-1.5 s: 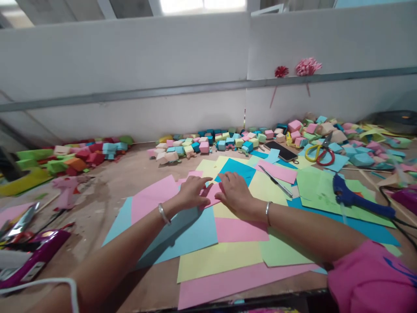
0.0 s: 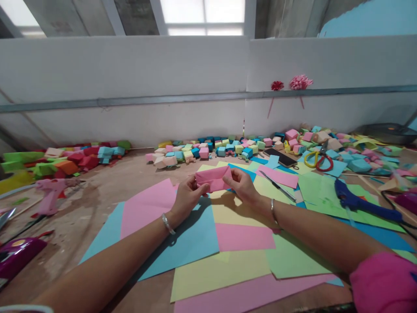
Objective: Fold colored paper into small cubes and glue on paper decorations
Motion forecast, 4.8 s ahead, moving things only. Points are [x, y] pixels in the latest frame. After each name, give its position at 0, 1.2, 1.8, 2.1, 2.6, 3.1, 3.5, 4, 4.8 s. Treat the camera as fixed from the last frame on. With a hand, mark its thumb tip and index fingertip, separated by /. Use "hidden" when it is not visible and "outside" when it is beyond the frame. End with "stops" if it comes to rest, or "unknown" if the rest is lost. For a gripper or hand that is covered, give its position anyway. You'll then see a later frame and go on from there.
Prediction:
small folded pink paper: [213, 179] [215, 181] [216, 182] [217, 182] [206, 183] [213, 193] [211, 191] [211, 193] [218, 191]
left hand: [213, 185]/[210, 180] [201, 183]/[208, 176] [211, 181]/[207, 176] [210, 183]/[208, 179] [211, 182]/[210, 178] [223, 198]/[221, 202] [217, 193]/[217, 197] [218, 196]/[217, 202] [218, 196]/[223, 199]
right hand: [223, 179]/[226, 180] [232, 185]/[226, 183] [225, 182]/[227, 181] [227, 182]/[228, 183] [219, 188]/[218, 190] [221, 203]/[224, 209] [227, 188]/[216, 176] [225, 187]/[214, 188] [228, 181]/[229, 184]

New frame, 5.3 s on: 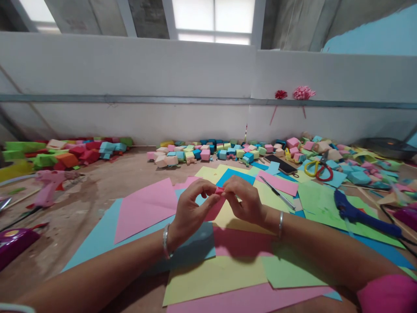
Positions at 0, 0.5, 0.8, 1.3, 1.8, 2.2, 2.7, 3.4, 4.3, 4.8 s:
small folded pink paper: [216, 200] [217, 203] [218, 202] [215, 203] [216, 203] [216, 208] [219, 211] [220, 204] [211, 183] [210, 182]
left hand: [220, 195]/[218, 194] [220, 195]/[217, 196] [215, 195]/[218, 198] [206, 197]/[209, 209] [208, 195]/[209, 195] [220, 191]/[219, 192] [218, 189]/[216, 192] [219, 189]/[216, 194] [210, 184]/[207, 171] [217, 187]/[217, 188]
right hand: [227, 193]/[226, 200] [226, 197]/[225, 203] [228, 198]/[223, 205] [218, 203]/[222, 211] [221, 201]/[220, 208] [223, 191]/[224, 186] [220, 187]/[225, 197] [219, 189]/[232, 198] [225, 188]/[227, 191] [217, 199]/[219, 201]

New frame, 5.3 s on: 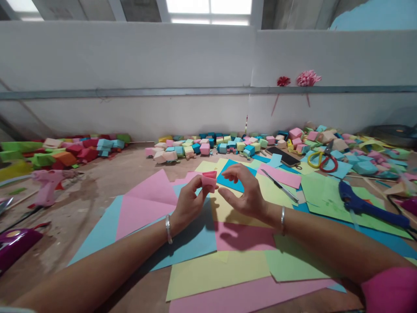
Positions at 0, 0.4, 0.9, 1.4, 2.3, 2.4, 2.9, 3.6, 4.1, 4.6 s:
small folded pink paper: [208, 182] [211, 184] [212, 185] [212, 184] [209, 193] [209, 193] [211, 191] [212, 193] [210, 196] [216, 194]
left hand: [213, 186]/[214, 188] [209, 186]/[210, 190] [206, 185]/[208, 184] [210, 186]/[212, 183] [208, 191]/[216, 188] [207, 191]/[216, 187] [207, 192]/[217, 185] [211, 194]/[220, 189] [212, 197]/[221, 195] [213, 194]/[214, 195]
right hand: [223, 187]/[225, 180] [223, 183]/[220, 182] [220, 184]/[222, 187] [222, 182]/[221, 188] [220, 195]/[214, 199] [221, 195]/[214, 200] [218, 194]/[213, 196] [221, 195]/[213, 196] [220, 195]/[214, 198] [218, 193]/[217, 180]

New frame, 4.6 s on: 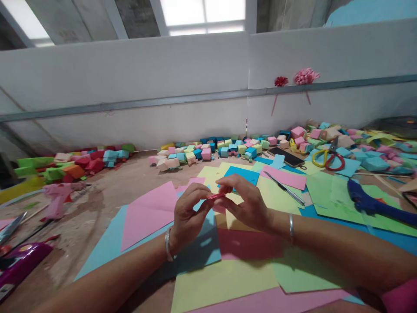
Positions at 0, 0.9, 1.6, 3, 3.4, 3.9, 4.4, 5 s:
small folded pink paper: [217, 201] [224, 203] [215, 193] [218, 208] [217, 208] [221, 209] stops
left hand: [214, 201]/[215, 202] [214, 190]/[216, 189] [210, 184]/[210, 184] [209, 208]/[210, 212] [210, 208]/[211, 215] [211, 209]/[207, 219] [217, 209]/[211, 218] [218, 212]/[216, 207]
right hand: [218, 200]/[217, 187] [222, 191]/[225, 197] [220, 196]/[227, 204] [230, 200]/[234, 206] [230, 207]/[229, 209] [240, 217]/[242, 222] [239, 229]/[241, 232] [242, 228]/[246, 231]

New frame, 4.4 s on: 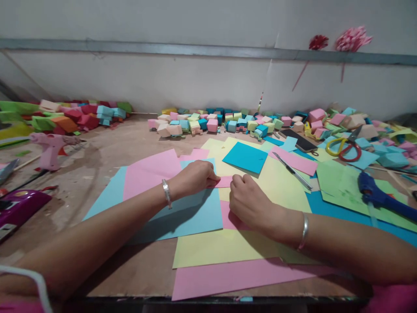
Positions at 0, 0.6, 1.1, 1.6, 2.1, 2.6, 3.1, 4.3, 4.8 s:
small folded pink paper: [223, 182] [227, 181] [223, 183] [218, 184] [216, 182] [218, 164] [218, 165] [221, 184] [221, 180]
left hand: [220, 182]/[212, 190] [220, 186]/[218, 180] [208, 189]/[217, 183] [208, 190]/[219, 181] [207, 192]/[223, 175] [203, 142]/[210, 146] [212, 164]/[212, 149] [216, 174]/[212, 180] [224, 212]/[214, 197]
right hand: [239, 204]/[241, 207] [243, 203]/[246, 206] [238, 206]/[244, 209] [232, 208]/[233, 210] [235, 182]/[231, 183] [236, 169]/[234, 176] [228, 168]/[230, 169] [233, 183]/[232, 187] [235, 188]/[236, 189]

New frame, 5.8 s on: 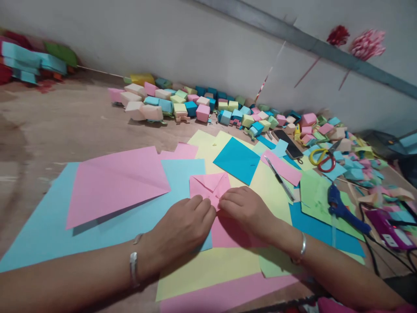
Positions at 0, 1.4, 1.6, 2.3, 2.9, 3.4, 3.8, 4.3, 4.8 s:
small folded pink paper: [210, 191] [214, 190] [213, 190] [211, 193] [210, 201] [196, 169] [199, 170] [211, 183] [210, 168]
left hand: [202, 218]/[204, 226] [204, 195]/[202, 200] [203, 195]/[200, 201] [201, 194]/[202, 191] [196, 201]/[197, 208] [219, 179]/[223, 171] [211, 174]/[212, 182] [220, 195]/[210, 207] [209, 171]/[209, 191]
right hand: [224, 207]/[223, 212] [222, 193]/[229, 201] [222, 193]/[228, 200] [222, 191]/[219, 179] [226, 207]/[217, 199] [214, 190]/[208, 179] [221, 172]/[211, 164] [226, 172]/[233, 177] [225, 164]/[227, 165]

